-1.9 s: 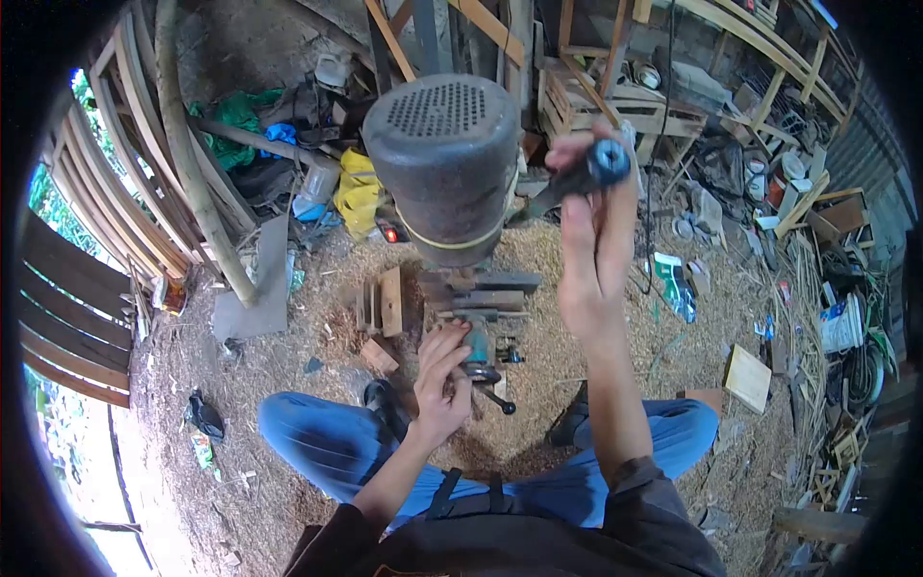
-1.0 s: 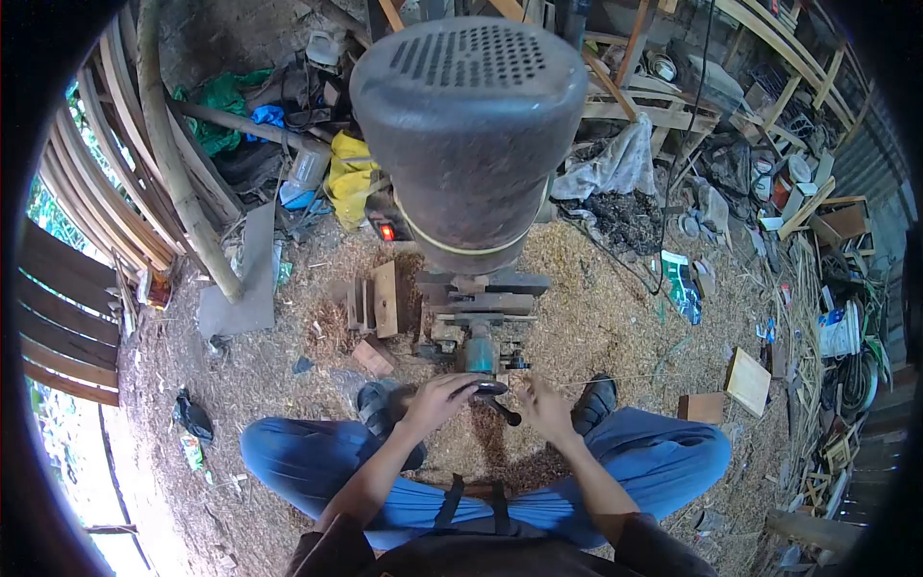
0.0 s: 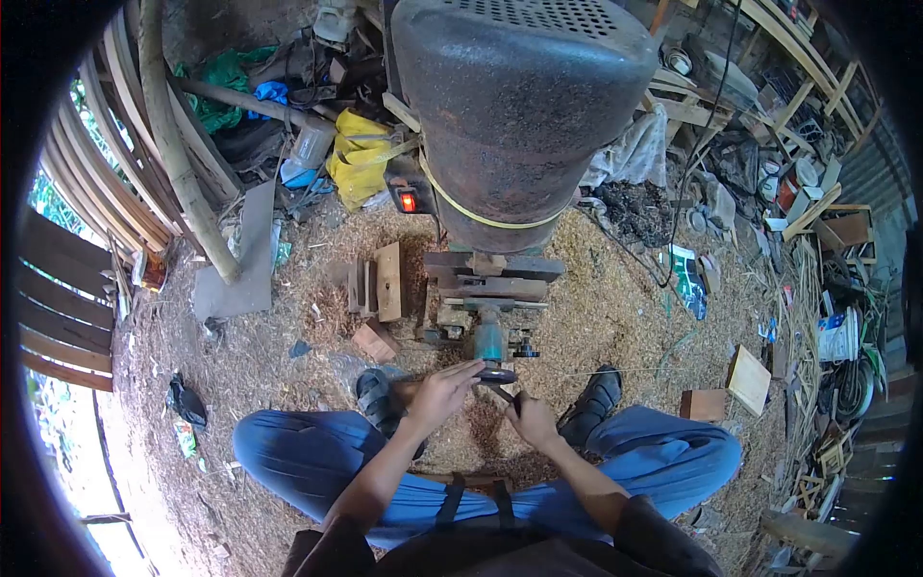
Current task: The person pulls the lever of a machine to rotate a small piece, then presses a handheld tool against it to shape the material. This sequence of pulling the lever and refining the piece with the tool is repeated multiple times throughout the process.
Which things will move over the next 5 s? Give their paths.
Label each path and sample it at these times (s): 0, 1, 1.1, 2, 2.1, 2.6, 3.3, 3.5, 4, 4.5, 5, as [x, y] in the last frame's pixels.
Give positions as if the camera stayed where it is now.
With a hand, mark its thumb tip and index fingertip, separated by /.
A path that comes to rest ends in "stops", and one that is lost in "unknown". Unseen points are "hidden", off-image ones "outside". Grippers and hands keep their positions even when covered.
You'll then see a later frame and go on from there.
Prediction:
long green lever with black grip: [626, 16] [626, 16] [626, 16] [626, 16] [626, 16] [626, 16] [626, 16] [632, 15] [767, 100] [697, 329] [624, 344]
left hand: [471, 382]/[481, 362] [468, 382]/[477, 363] [468, 382]/[476, 363] [473, 382]/[476, 364] [474, 382]/[476, 364] [478, 384]/[480, 366] [633, 279]/[650, 251] [636, 265]/[648, 242] [564, 309]/[592, 281] [526, 381]/[568, 348] [623, 433]/[649, 376]
right hand: [506, 406]/[517, 405] [491, 408]/[505, 409] [496, 407]/[511, 409] [492, 412]/[508, 406] [496, 413]/[509, 398] [512, 408]/[520, 391] [636, 9]/[628, 4] outside outside/[742, 50] [702, 423]/[662, 431] [645, 475]/[619, 472]

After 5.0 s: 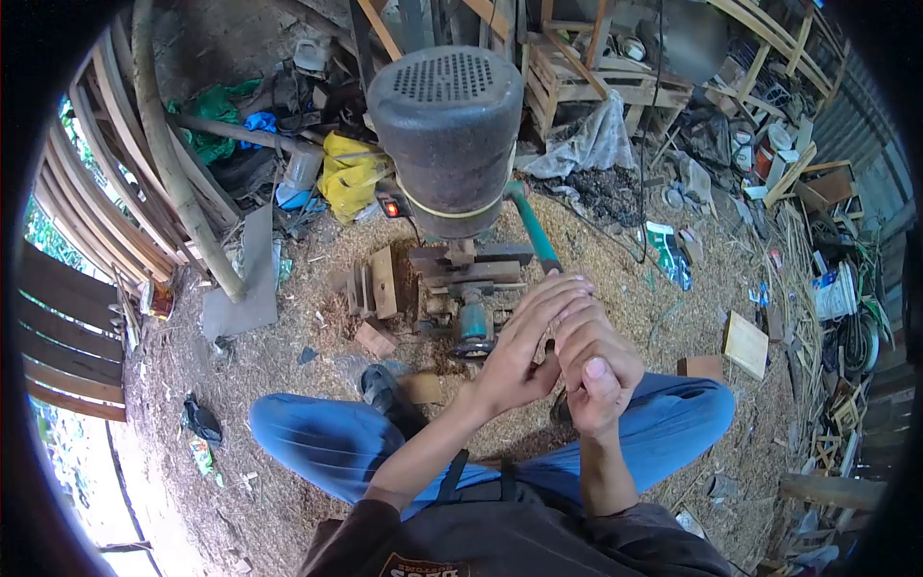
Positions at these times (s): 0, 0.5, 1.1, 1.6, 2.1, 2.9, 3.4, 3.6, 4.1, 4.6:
long green lever with black grip: [548, 260] [548, 277] [549, 296] [547, 306] [545, 314] [560, 288] [560, 33] [560, 33] [560, 33] hidden
left hand: [578, 353]/[584, 292] [575, 367]/[571, 317] [566, 370]/[567, 337] [561, 374]/[561, 349] [558, 383]/[554, 359] [537, 371]/[547, 341] [449, 314]/[457, 273] [408, 259]/[377, 210] [396, 237]/[372, 189] [446, 333]/[443, 304]
right hand: [583, 362]/[570, 376] [566, 394]/[560, 395] [560, 407]/[553, 408] [552, 414]/[547, 417] [543, 418]/[542, 420] [560, 395]/[553, 388] [591, 85]/[606, 26] [585, 164]/[578, 121] [548, 299]/[544, 285] [504, 380]/[513, 371]

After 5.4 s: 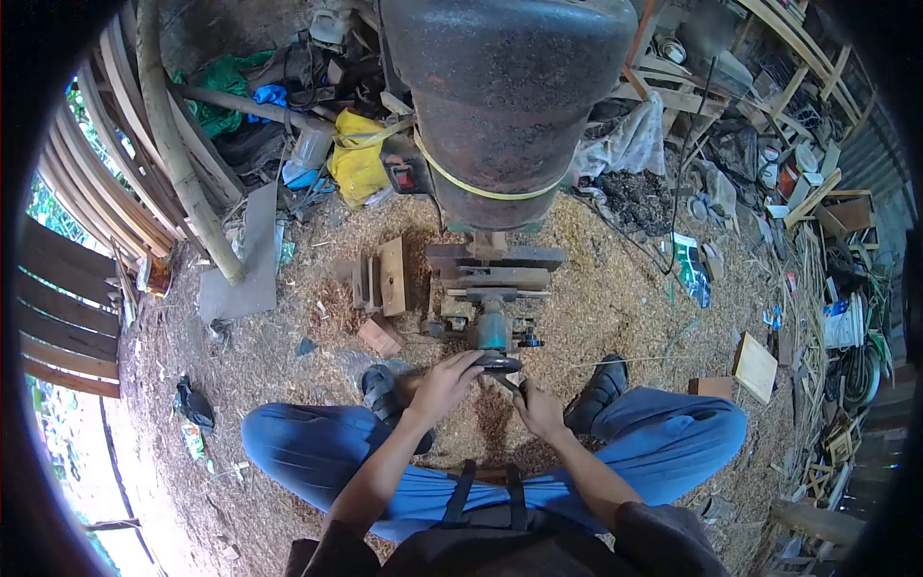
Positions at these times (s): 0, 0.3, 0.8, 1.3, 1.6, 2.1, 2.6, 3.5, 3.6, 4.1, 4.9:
right hand: [517, 393]/[528, 390] [523, 392]/[535, 393] [516, 394]/[526, 396] [517, 394]/[527, 395] [519, 397]/[529, 394] [509, 400]/[519, 400] [508, 395]/[520, 390] [521, 345]/[538, 335] [520, 345]/[537, 337] [518, 344]/[543, 344] [519, 348]/[543, 346]

